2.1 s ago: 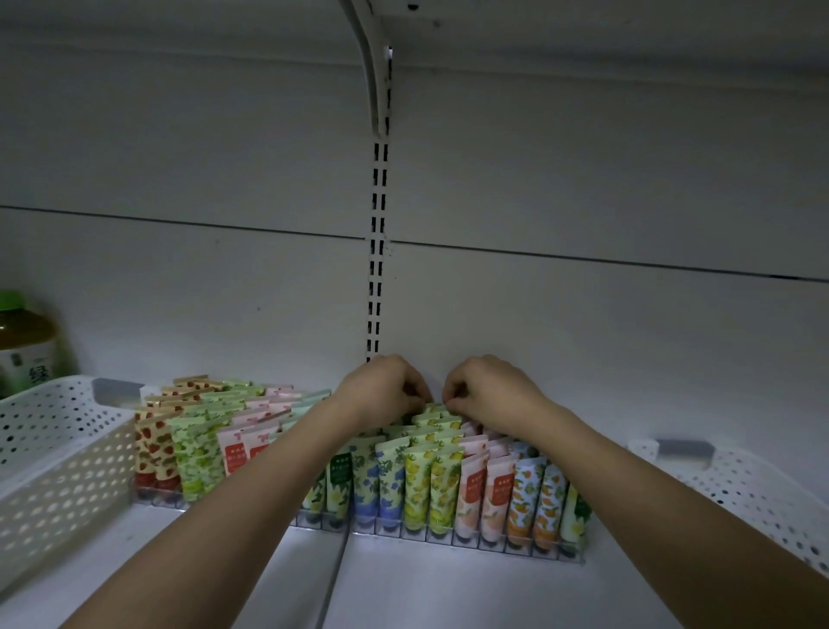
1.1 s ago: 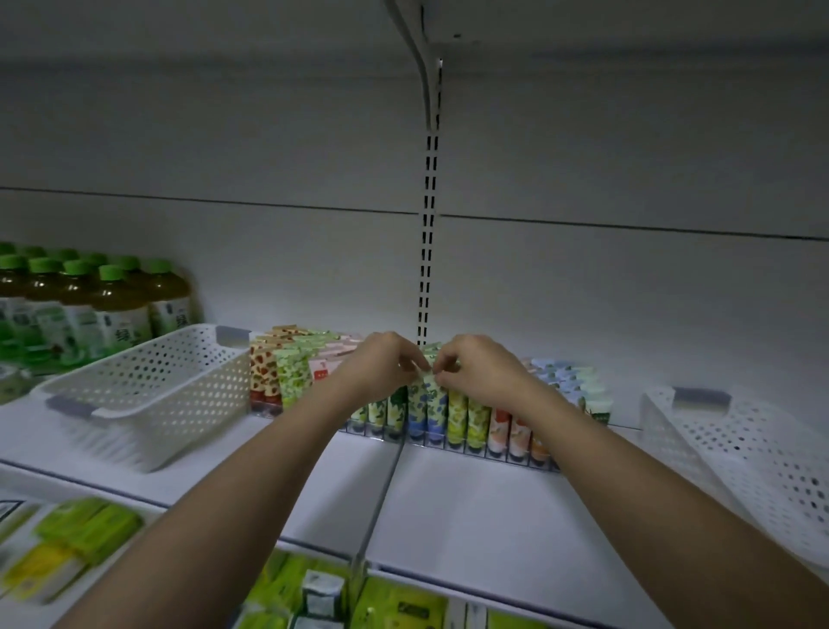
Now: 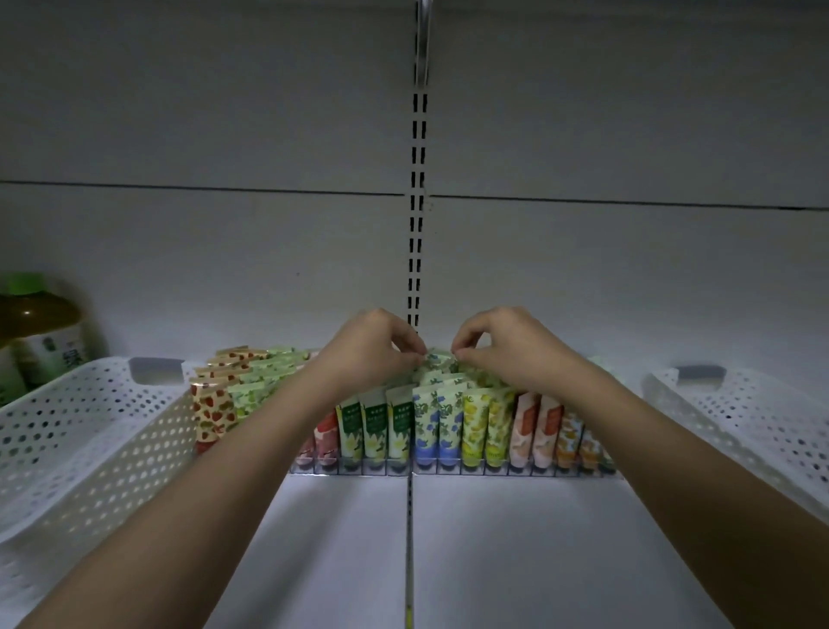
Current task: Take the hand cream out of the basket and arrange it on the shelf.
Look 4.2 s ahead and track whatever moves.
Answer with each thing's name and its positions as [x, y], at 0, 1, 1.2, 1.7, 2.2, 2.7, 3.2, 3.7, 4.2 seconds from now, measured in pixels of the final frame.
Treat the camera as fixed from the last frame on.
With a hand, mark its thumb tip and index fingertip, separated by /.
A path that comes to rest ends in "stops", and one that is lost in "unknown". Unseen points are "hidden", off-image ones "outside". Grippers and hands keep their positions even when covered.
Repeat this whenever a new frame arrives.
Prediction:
right hand: [456, 349]/[451, 353] [454, 340]/[448, 344] [447, 357]/[443, 356] [441, 363]/[447, 364] [444, 344]/[440, 345] [450, 350]/[443, 349] [451, 346]/[439, 351] [451, 344]/[435, 351] [448, 341]/[433, 346]

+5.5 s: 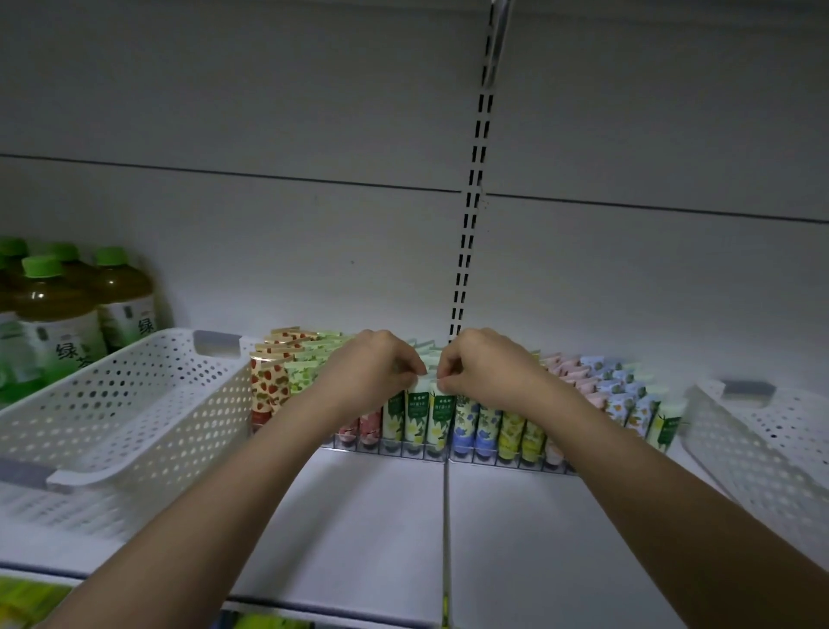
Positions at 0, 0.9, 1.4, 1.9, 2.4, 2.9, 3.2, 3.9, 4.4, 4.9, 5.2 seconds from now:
left hand: [416, 373]/[427, 369] [396, 364]/[405, 359] [393, 370]/[407, 367] [396, 368]/[407, 368] [391, 343]/[395, 339] [399, 354]/[410, 354] [400, 354]/[410, 354] [399, 342]/[407, 339] [401, 347]/[410, 346] [420, 351]/[417, 348] [416, 349]/[416, 345]
right hand: [434, 383]/[436, 382] [436, 376]/[432, 370] [434, 377]/[426, 370] [435, 378]/[427, 369] [441, 342]/[434, 342] [438, 363]/[427, 360] [445, 361]/[430, 362] [439, 342]/[433, 345] [440, 351]/[432, 348] stops

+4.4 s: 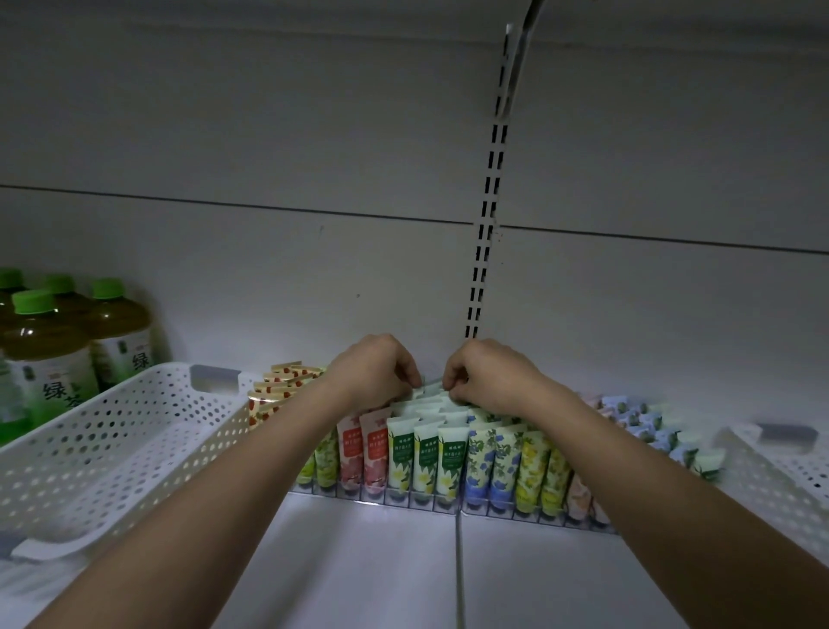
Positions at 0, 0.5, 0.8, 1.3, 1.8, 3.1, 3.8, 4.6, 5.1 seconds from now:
left hand: [409, 386]/[419, 385] [430, 391]/[426, 387] [425, 388]/[425, 384] [407, 383]/[420, 382] [403, 385]/[418, 381] [403, 377]/[415, 375] [408, 374]/[419, 374] [360, 388]/[362, 385] [353, 415]/[357, 402]
right hand: [451, 390]/[443, 388] [449, 393]/[443, 390] [449, 395]/[444, 392] [426, 390]/[429, 391] [450, 394]/[443, 393] [447, 372]/[443, 375] [454, 380]/[450, 384] [386, 384]/[377, 383] [359, 408]/[360, 407]

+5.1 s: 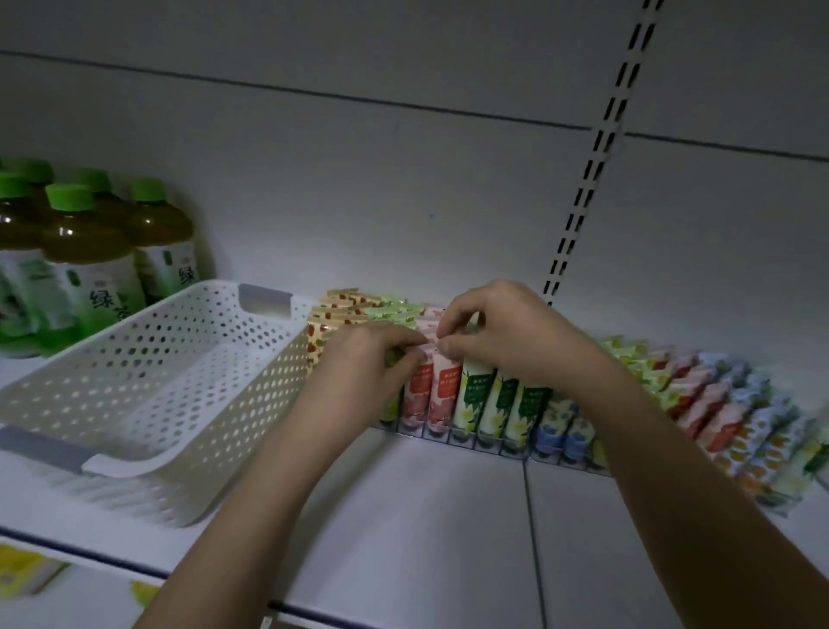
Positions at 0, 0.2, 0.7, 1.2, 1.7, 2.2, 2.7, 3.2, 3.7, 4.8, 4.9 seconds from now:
left hand: [426, 350]/[428, 337] [425, 349]/[430, 337] [422, 341]/[427, 325] [437, 320]/[442, 320] [432, 326]/[431, 328] [429, 321]/[435, 325] [429, 307]/[438, 309] [426, 310]/[436, 309] [432, 312]/[437, 313] [433, 299]/[438, 296] [434, 297]/[441, 296]
right hand: [434, 343]/[435, 343] [442, 348]/[445, 349] [439, 326]/[443, 335] [450, 329]/[450, 331] [446, 330]/[450, 338] [444, 328]/[457, 340] [454, 312]/[459, 320] [449, 321]/[451, 319] [448, 324]/[451, 324] [454, 307]/[453, 304] [458, 306]/[454, 305]

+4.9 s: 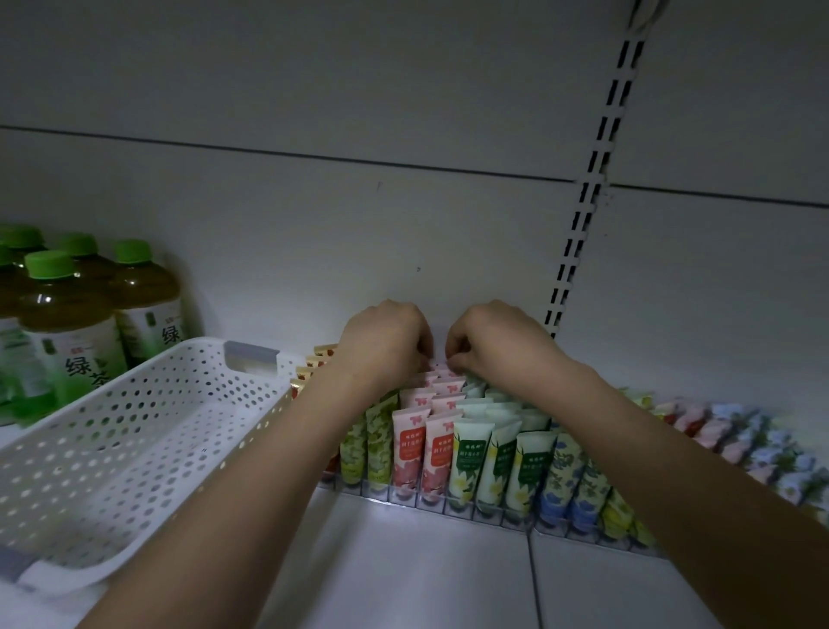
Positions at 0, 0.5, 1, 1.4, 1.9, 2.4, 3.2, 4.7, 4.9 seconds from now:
left hand: [426, 349]/[434, 348] [421, 360]/[428, 350] [401, 354]/[411, 353] [410, 354]/[422, 353] [416, 357]/[427, 356] [382, 356]/[384, 367] [354, 400]/[365, 398] [351, 375]/[365, 381] [356, 376]/[370, 376]
right hand: [451, 359]/[447, 357] [447, 356]/[443, 354] [431, 347]/[422, 356] [445, 350]/[432, 352] [455, 356]/[441, 357] [404, 362]/[395, 365] [371, 406]/[375, 406] [390, 381]/[379, 382] [389, 382]/[381, 384]

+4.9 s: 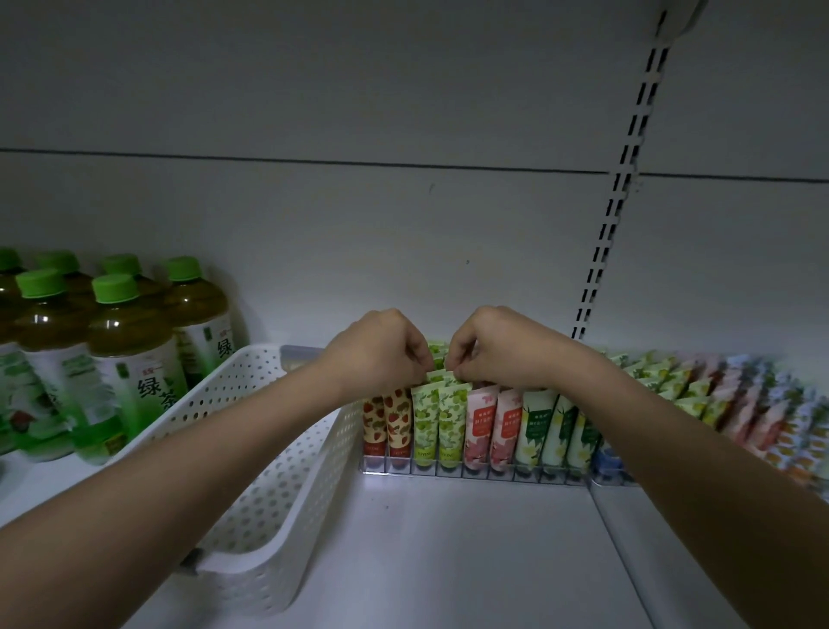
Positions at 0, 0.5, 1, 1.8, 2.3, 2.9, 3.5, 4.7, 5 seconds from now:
left hand: [423, 366]/[436, 365] [421, 344]/[433, 347] [422, 347]/[430, 352] [417, 352]/[429, 354] [416, 327]/[424, 324] [425, 334]/[429, 339] [427, 336]/[429, 339] [379, 377]/[389, 366] [374, 387]/[376, 381]
right hand: [454, 369]/[445, 371] [452, 350]/[443, 352] [452, 353]/[452, 354] [450, 356]/[455, 357] [456, 328]/[445, 328] [450, 338]/[445, 339] [452, 336]/[447, 341] [393, 381]/[391, 379] [393, 382]/[396, 384]

